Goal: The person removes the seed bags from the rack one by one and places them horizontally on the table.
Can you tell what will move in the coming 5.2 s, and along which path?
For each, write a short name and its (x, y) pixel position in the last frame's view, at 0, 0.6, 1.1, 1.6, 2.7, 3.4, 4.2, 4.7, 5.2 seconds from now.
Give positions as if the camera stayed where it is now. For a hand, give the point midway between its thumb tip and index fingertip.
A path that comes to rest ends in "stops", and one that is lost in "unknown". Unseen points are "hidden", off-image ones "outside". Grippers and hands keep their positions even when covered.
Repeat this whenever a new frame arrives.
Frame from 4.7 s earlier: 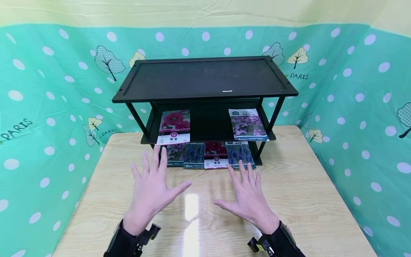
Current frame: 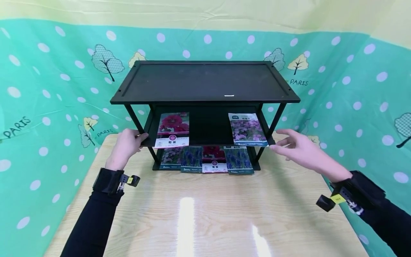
pink-purple flower seed packet: (247, 129) (247, 129) (247, 129) (247, 129) (250, 132) (255, 137) (280, 155) (300, 164) (288, 183)
right hand: (275, 138) (270, 139) (266, 141) (267, 140) (273, 142) (279, 147) (311, 168) (335, 181) (314, 202)

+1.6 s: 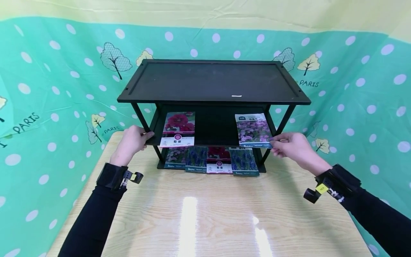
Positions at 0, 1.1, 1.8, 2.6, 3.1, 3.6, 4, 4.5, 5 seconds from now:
pink-purple flower seed packet: (254, 131) (257, 133) (262, 138) (288, 159) (309, 168) (295, 187) (287, 196) stops
right hand: (274, 142) (280, 144) (287, 150) (320, 172) (345, 187) (322, 208) (311, 215) (314, 214) (314, 217)

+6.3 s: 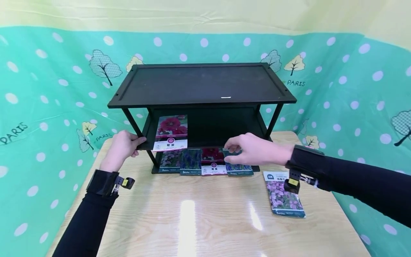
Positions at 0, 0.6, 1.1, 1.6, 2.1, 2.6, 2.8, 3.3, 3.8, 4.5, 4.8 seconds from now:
red hollyhock seed packet: (171, 133) (171, 133) (171, 133) (171, 133) (169, 135) (169, 139) (174, 139) (195, 140) (219, 143) (254, 146) (257, 155)
right hand: (226, 156) (199, 148) (190, 148) (187, 150) (185, 149) (190, 145) (195, 144) (217, 146) (246, 151) (280, 161) (284, 174)

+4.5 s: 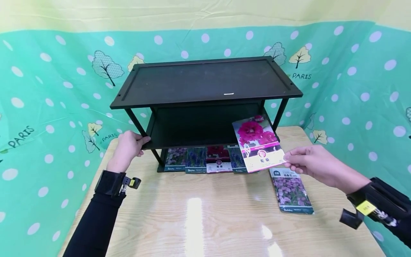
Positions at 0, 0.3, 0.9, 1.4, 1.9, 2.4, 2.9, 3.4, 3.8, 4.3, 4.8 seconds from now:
red hollyhock seed packet: (259, 143) (263, 152) (264, 173) (263, 192) (271, 198) (268, 196) (263, 192) stops
right hand: (286, 158) (291, 171) (291, 194) (290, 213) (297, 219) (290, 216) (287, 212) (288, 206) (284, 188) (272, 170) (264, 171)

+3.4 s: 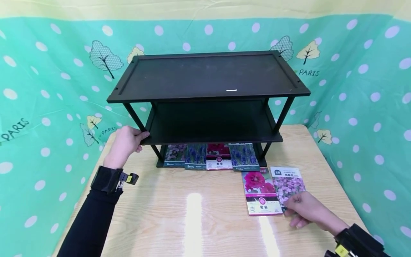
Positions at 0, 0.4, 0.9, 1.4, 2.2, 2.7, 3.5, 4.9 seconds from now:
blue lavender seed packet: (243, 154) (243, 154) (243, 154) (243, 154) (243, 154) (243, 154) (243, 154) (242, 169)
right hand: (288, 208) (284, 190) (273, 170) (264, 171) (257, 170) (258, 167) (259, 166) (261, 184)

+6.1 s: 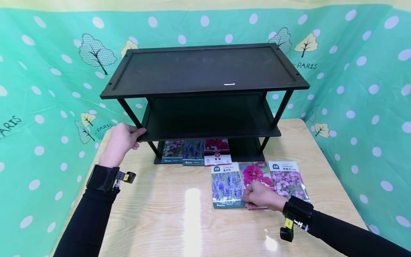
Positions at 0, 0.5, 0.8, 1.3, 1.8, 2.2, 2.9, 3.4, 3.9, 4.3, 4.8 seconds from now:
red hollyhock seed packet: (217, 150) (217, 150) (217, 150) (217, 150) (217, 150) (217, 150) (216, 150) (216, 150) (214, 151) (210, 163) (208, 190)
right hand: (245, 205) (246, 201) (245, 188) (236, 166) (232, 161) (231, 161) (231, 162) (231, 159) (229, 160) (226, 179) (224, 207)

